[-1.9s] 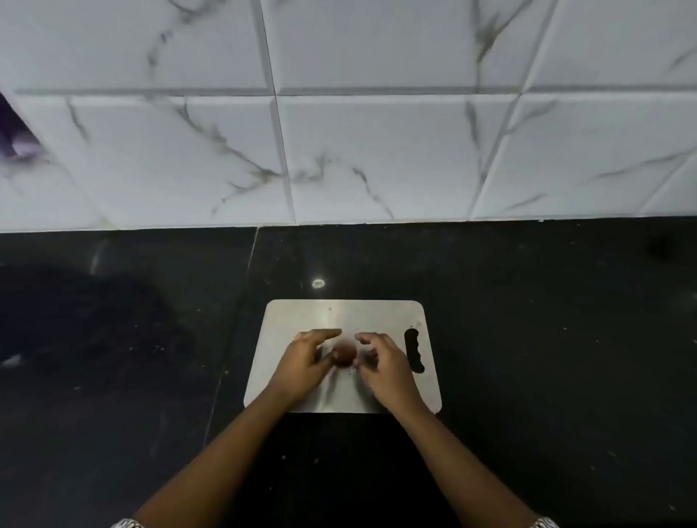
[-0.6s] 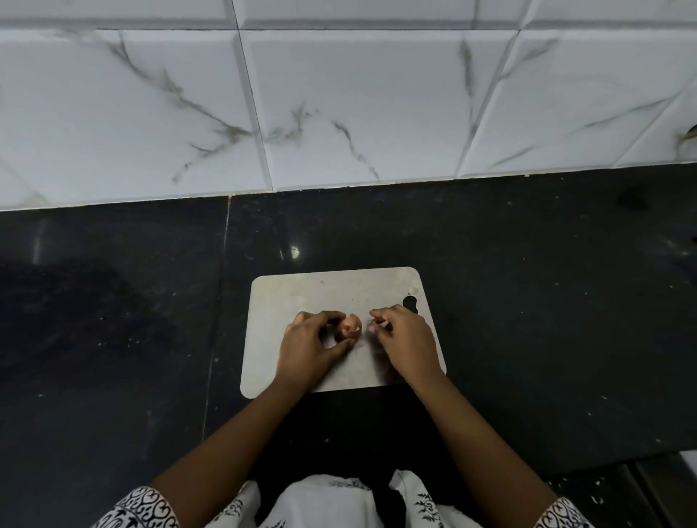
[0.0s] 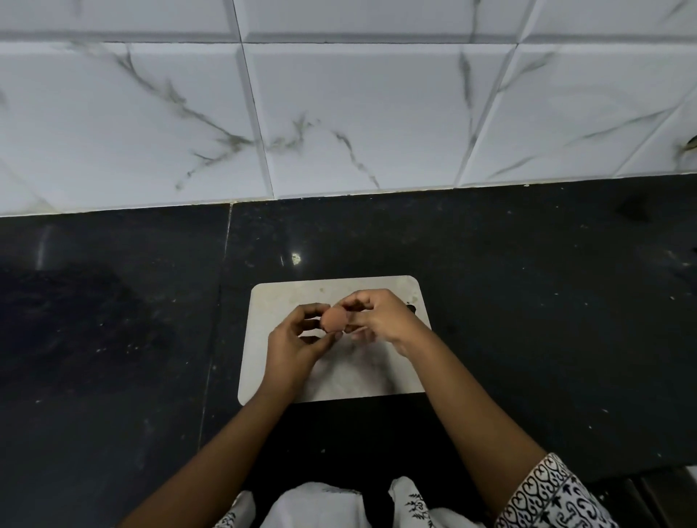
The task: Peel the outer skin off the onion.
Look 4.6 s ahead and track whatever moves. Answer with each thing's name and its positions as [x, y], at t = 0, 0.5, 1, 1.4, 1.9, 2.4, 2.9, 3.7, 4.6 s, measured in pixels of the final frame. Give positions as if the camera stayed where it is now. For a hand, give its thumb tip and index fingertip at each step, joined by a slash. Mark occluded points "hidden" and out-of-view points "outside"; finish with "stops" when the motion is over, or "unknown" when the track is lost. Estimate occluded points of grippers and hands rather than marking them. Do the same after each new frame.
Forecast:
small red onion: [334, 319] [324, 306] [322, 307] [316, 312] [324, 307] [322, 305] [320, 306] [321, 308] [326, 306]
left hand: [338, 335]/[328, 309] [332, 320]/[323, 300] [326, 322]/[331, 305] [310, 309]/[321, 306] [316, 299]/[332, 304] [315, 299]/[325, 301] [307, 288]/[325, 299] [311, 305]/[324, 307] [315, 307]/[329, 301]
right hand: [337, 316]/[332, 307] [336, 302]/[337, 295] [351, 299]/[348, 293] [344, 316]/[344, 296] [321, 314]/[317, 295] [351, 300]/[348, 295] [333, 311]/[327, 294] [326, 306]/[330, 301] [326, 310]/[328, 293]

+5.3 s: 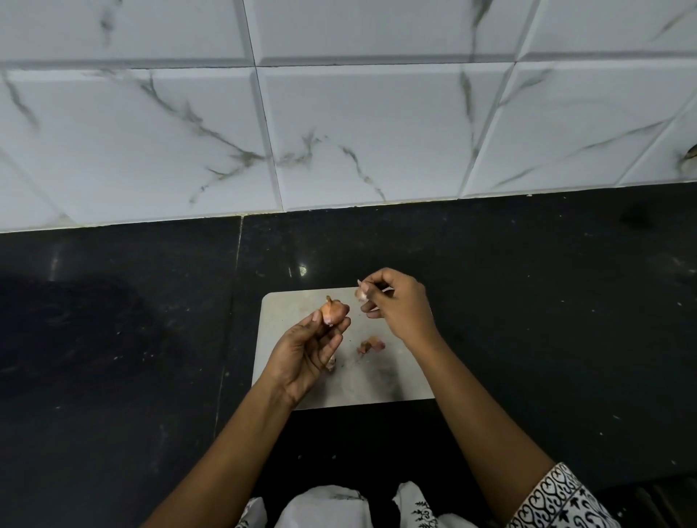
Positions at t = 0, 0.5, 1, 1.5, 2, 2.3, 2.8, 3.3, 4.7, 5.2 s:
large piece of onion skin: hidden hidden hidden hidden [352, 300] [365, 291] [357, 331] stops
left hand: [322, 316]/[339, 309] [321, 314]/[340, 306] [324, 314]/[343, 314] [336, 325]/[349, 310] [337, 334]/[348, 308] [329, 328]/[339, 304] [317, 314]/[331, 298] [344, 319]/[329, 293] [338, 308]/[334, 295] [334, 306]/[332, 287]
right hand: [365, 285]/[362, 284] [346, 311]/[335, 292] [345, 315]/[340, 307] [347, 310]/[346, 307] [356, 296]/[356, 297] [371, 286]/[368, 289] [377, 314]/[363, 307] [341, 303]/[337, 297] [345, 299]/[351, 296] [338, 314]/[332, 288]

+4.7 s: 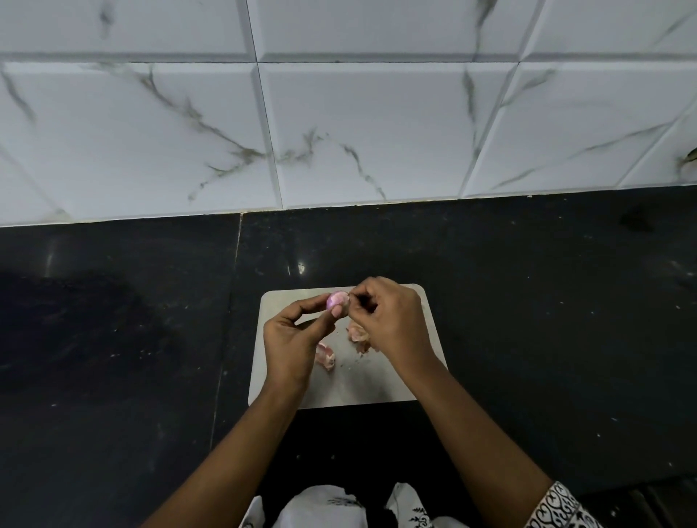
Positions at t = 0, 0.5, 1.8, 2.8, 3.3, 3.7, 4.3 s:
left hand: [338, 308]/[334, 294] [334, 306]/[333, 287] [340, 307]/[342, 282] [336, 306]/[334, 286] [329, 309]/[325, 290] [337, 315]/[328, 293] [340, 319]/[335, 294]
right hand: [345, 299]/[352, 296] [338, 314]/[333, 288] [342, 312]/[353, 304] [342, 290]/[343, 291] [368, 310]/[353, 309] [340, 302]/[342, 289] [345, 300]/[343, 293]

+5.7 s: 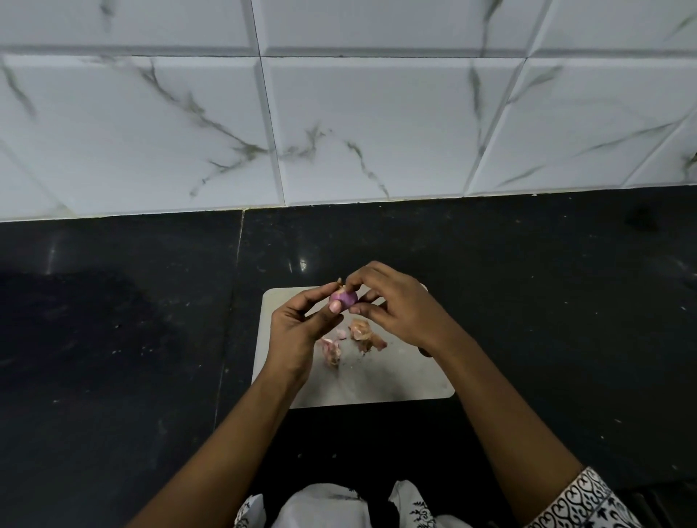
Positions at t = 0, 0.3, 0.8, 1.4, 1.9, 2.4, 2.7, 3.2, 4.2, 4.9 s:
small red onion: [343, 298] [341, 300] [343, 298] [343, 294] [352, 290] [351, 299] [357, 309] [349, 290] [338, 299] [333, 307]
left hand: [340, 303]/[340, 285] [339, 304]/[340, 287] [339, 308]/[339, 287] [343, 304]/[340, 284] [353, 303]/[349, 283] [354, 308]/[348, 292] [363, 316]/[349, 300] [352, 304]/[340, 281] [340, 308]/[332, 281] [328, 314]/[332, 296]
right hand: [349, 307]/[345, 291] [350, 308]/[349, 301] [350, 304]/[347, 292] [352, 299]/[347, 285] [363, 291]/[363, 276] [361, 295]/[358, 287] [368, 300]/[367, 299] [360, 285]/[354, 274] [368, 300]/[360, 299] [358, 307]/[362, 303]

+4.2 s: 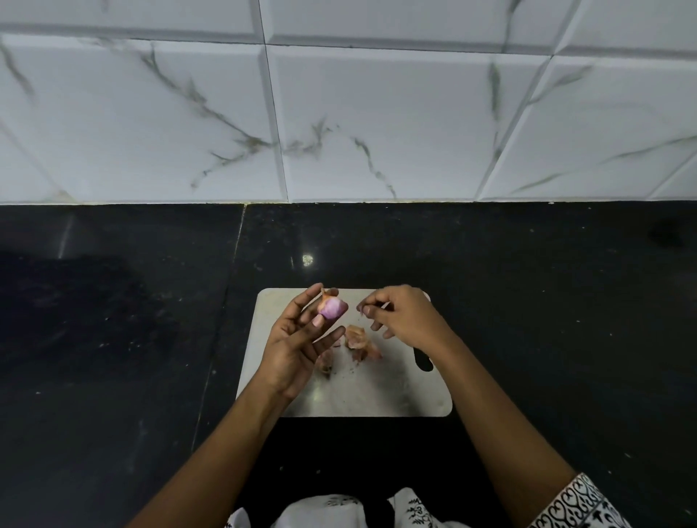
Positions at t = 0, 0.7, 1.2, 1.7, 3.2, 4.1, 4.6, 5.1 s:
small red onion: [331, 307] [327, 314] [333, 305] [337, 308] [345, 301] [341, 306] [343, 304] [342, 312]
left hand: [331, 317]/[327, 287] [320, 321]/[326, 302] [332, 318]/[334, 297] [340, 323]/[341, 301] [344, 316]/[344, 285] [338, 318]/[340, 290] [338, 303]/[349, 298] [336, 306]/[348, 310]
right hand: [364, 308]/[356, 306] [353, 315]/[357, 311] [340, 310]/[338, 292] [340, 307]/[346, 302] [354, 298]/[351, 290] [358, 297]/[351, 294] [350, 309]/[345, 289] [354, 306]/[350, 300]

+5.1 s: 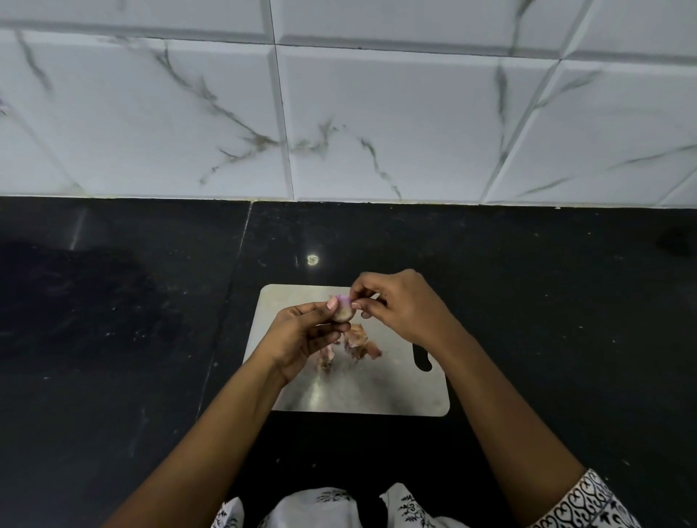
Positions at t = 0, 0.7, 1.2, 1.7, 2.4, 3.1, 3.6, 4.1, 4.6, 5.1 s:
small red onion: [342, 308] [339, 305] [332, 308] [341, 308] [342, 303] [340, 302] [336, 301] stops
left hand: [336, 302]/[348, 307] [329, 303]/[347, 308] [320, 309]/[332, 301] [330, 302]/[342, 305] [332, 299]/[341, 298] [338, 302]/[339, 294] [338, 303]/[333, 295] [330, 310]/[329, 291] [322, 305]/[327, 293] [332, 308]/[330, 294]
right hand: [354, 303]/[350, 297] [364, 328]/[362, 325] [358, 319]/[355, 315] [348, 314]/[346, 297] [346, 313]/[351, 292] [345, 294]/[347, 287] [337, 297]/[352, 299] [362, 297]/[360, 295] [353, 299]/[346, 294] [339, 293]/[340, 285]

